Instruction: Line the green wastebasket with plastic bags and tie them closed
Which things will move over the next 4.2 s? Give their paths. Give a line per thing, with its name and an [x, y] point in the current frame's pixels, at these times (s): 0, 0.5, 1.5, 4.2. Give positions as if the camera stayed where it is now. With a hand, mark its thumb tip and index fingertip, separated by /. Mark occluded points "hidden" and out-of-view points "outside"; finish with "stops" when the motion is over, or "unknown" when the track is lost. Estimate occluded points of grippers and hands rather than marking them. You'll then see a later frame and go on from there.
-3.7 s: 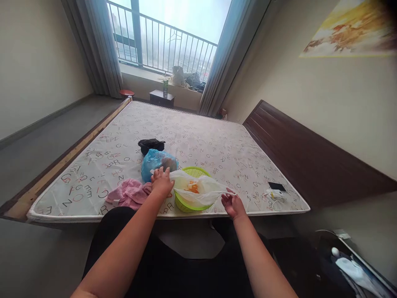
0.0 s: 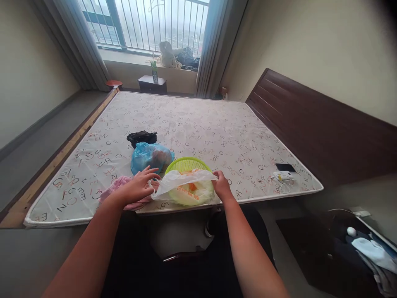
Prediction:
green wastebasket: [189, 180] [189, 180] [181, 188] [182, 183]
left hand: [156, 190]/[158, 180] [164, 177]/[167, 176] [162, 171]/[162, 170] [167, 172]/[166, 168]
right hand: [211, 178]/[212, 173] [203, 172]/[204, 164] [206, 175]/[201, 168] [201, 176]/[204, 165]

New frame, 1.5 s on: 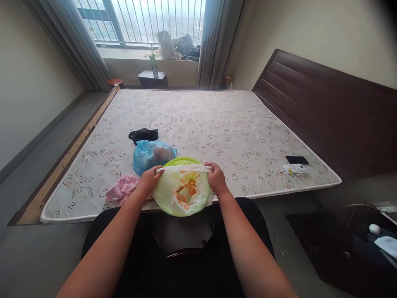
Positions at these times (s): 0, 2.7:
white plastic bag with orange print: [184, 189] [184, 179]

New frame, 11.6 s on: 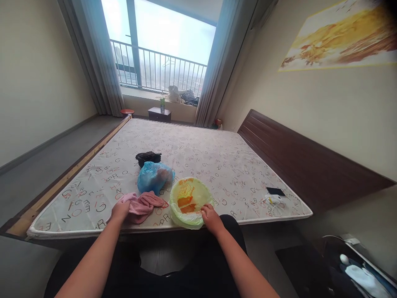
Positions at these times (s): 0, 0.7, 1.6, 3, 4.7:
pink towel: [139, 206] [141, 203] [141, 204] [153, 191] [170, 188]

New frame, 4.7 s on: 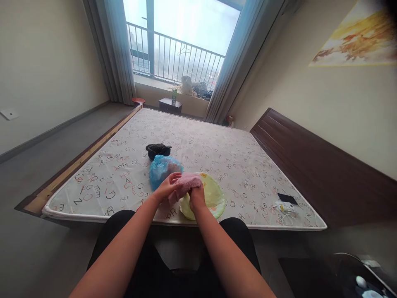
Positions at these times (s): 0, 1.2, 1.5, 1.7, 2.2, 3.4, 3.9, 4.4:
pink towel: [184, 185] [191, 179] [184, 180] [179, 181] [186, 182] hidden [121, 185] hidden
left hand: [183, 184]/[181, 175] [173, 181]/[168, 181] unknown

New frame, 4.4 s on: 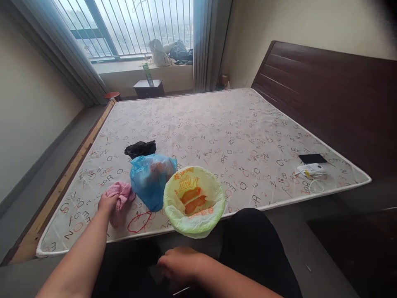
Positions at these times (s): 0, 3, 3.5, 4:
black plastic bag: [140, 149] [208, 185] [216, 205] [209, 215]
right hand: [166, 281]/[163, 275] [173, 292]/[176, 284] [171, 297]/[173, 292] unknown

